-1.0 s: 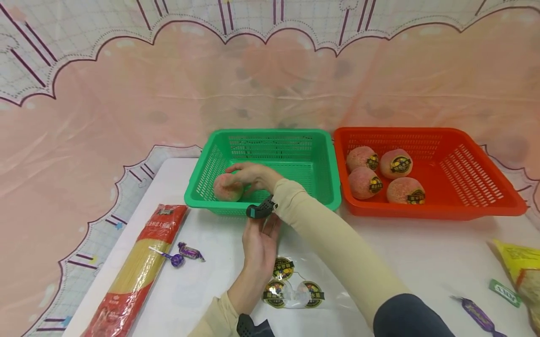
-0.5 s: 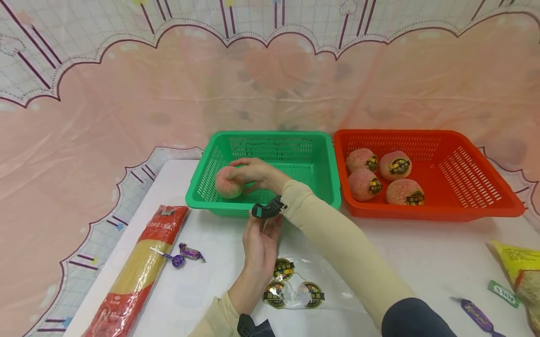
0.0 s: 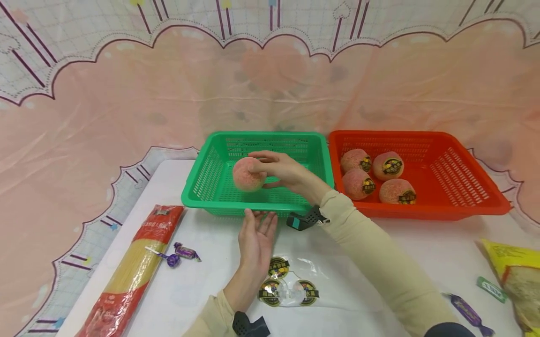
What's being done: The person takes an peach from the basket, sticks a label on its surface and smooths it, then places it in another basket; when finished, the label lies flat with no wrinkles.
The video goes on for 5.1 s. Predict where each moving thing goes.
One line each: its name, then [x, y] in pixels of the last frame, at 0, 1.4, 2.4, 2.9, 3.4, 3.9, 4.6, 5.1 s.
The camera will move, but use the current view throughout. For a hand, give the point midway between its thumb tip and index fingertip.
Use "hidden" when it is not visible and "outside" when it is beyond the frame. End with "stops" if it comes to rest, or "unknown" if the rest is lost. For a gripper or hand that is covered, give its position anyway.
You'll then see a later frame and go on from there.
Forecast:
pink peach: [249, 174] [330, 229] [322, 234] stops
round black and gold label: [278, 268] [278, 268] [278, 268] [278, 268] [282, 259] [273, 258] [305, 240] [324, 242]
left hand: [247, 210] [258, 209] [274, 215] [290, 253] [291, 256] [277, 253] [296, 234] [315, 237]
right hand: [244, 162] [335, 218] [334, 224] [304, 279] [300, 288] [301, 286] [302, 260] [326, 246]

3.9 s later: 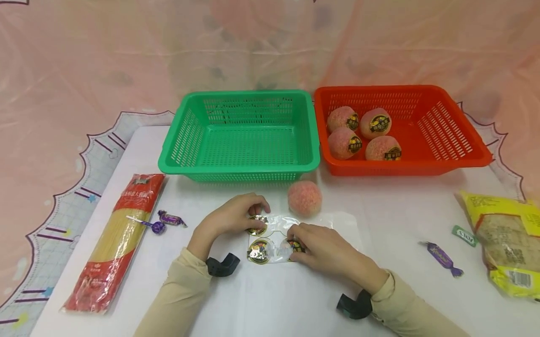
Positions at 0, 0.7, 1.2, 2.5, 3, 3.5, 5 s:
round black and gold label: [257, 225] [288, 206] [307, 207] [306, 207] [308, 209] [313, 210] [318, 213]
left hand: [262, 220] [279, 201] [298, 203] [294, 194] [300, 199] [298, 200] [313, 199]
right hand: [285, 249] [285, 225] [309, 211] [305, 196] [302, 197] [301, 197] [404, 165]

